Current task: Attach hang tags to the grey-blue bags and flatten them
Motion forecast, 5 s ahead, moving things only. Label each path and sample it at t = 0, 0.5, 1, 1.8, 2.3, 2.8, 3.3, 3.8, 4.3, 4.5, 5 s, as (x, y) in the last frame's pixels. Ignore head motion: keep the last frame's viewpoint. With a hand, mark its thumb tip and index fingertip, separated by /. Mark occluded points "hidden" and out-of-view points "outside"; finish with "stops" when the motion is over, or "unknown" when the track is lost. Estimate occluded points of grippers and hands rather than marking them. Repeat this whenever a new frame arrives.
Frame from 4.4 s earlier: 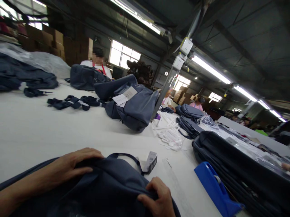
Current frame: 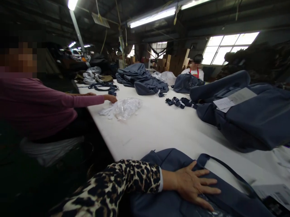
grey-blue bag: (190, 196) (201, 216) outside outside outside (208, 214) outside outside outside outside outside
left hand: (212, 211)/(221, 191) (212, 212)/(220, 192) (220, 199)/(219, 199) (224, 198)/(219, 196) unknown

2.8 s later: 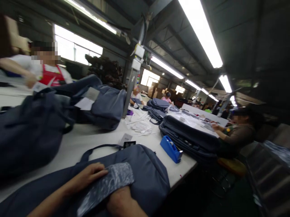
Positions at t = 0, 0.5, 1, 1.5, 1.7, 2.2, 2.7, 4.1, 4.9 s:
grey-blue bag: (102, 187) (105, 206) (109, 202) (110, 188) (111, 190) (112, 204) (130, 134) (120, 174) (118, 176)
black and white hang tags: (128, 142) (128, 142) (128, 142) (128, 142) (128, 142) (128, 142) (128, 142) (144, 161) (138, 159)
right hand: (107, 198)/(104, 187) (120, 205)/(114, 195) (116, 170)/(111, 164) (116, 165)/(116, 153) (118, 166)/(117, 154) (135, 163)/(135, 156) (150, 143)/(149, 140) (143, 168)/(149, 160) (139, 157)/(139, 156)

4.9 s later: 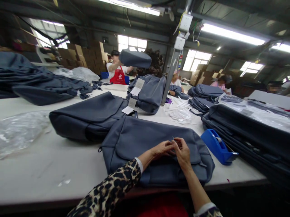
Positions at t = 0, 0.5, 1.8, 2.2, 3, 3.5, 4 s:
black and white hang tags: (173, 143) (173, 147) (173, 147) (173, 147) (182, 140) (166, 144) (163, 150)
left hand: (176, 146)/(175, 146) (169, 140)/(173, 147) (168, 140)/(171, 141) (169, 140)/(168, 142) (170, 142)/(168, 138) (160, 142)/(165, 140) (160, 141)/(162, 141)
right hand: (173, 140)/(174, 140) (169, 148)/(176, 146) (177, 141)/(174, 145) (172, 142)/(171, 143) (179, 143)/(177, 146) (170, 148)/(168, 140) (171, 153)/(166, 146)

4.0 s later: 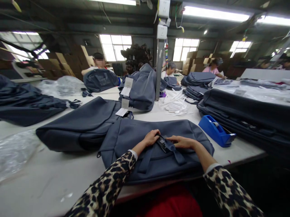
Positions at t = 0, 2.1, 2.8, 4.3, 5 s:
grey-blue bag: (156, 149) (162, 137) (149, 148) (147, 145) (146, 146)
left hand: (158, 136)/(160, 136) (114, 151)/(116, 142) (163, 153)/(167, 141) stops

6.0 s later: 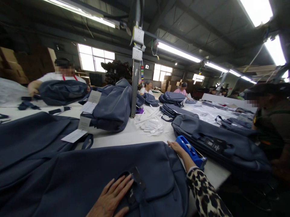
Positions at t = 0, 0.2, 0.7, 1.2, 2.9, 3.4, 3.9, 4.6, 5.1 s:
grey-blue bag: (111, 181) (100, 198) (90, 214) outside (221, 132) (225, 134) (225, 134) (225, 134) hidden
black and white hang tags: (135, 183) (135, 184) (135, 177) (136, 174) hidden (227, 135) (227, 135) hidden hidden
black and white hang tags: hidden hidden hidden hidden (166, 152) (166, 152) (164, 153) (106, 183) (103, 190)
left hand: (127, 206)/(133, 183) (127, 206)/(133, 183) (127, 207)/(133, 183) (125, 197)/(131, 178) unknown

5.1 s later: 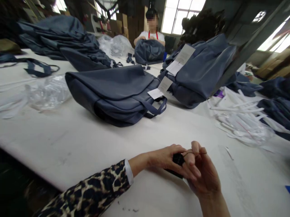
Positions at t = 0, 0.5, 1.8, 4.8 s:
black and white hang tags: (178, 165) (165, 175) (168, 176) hidden
grey-blue bag: (116, 95) (116, 95) (116, 95) (111, 88)
left hand: (189, 180)/(190, 167) (184, 165)/(185, 161) (180, 144)/(177, 149) (118, 100)/(113, 98)
right hand: (201, 147)/(197, 153) (207, 151)/(208, 144) (174, 159)/(175, 159) (182, 161)/(182, 156)

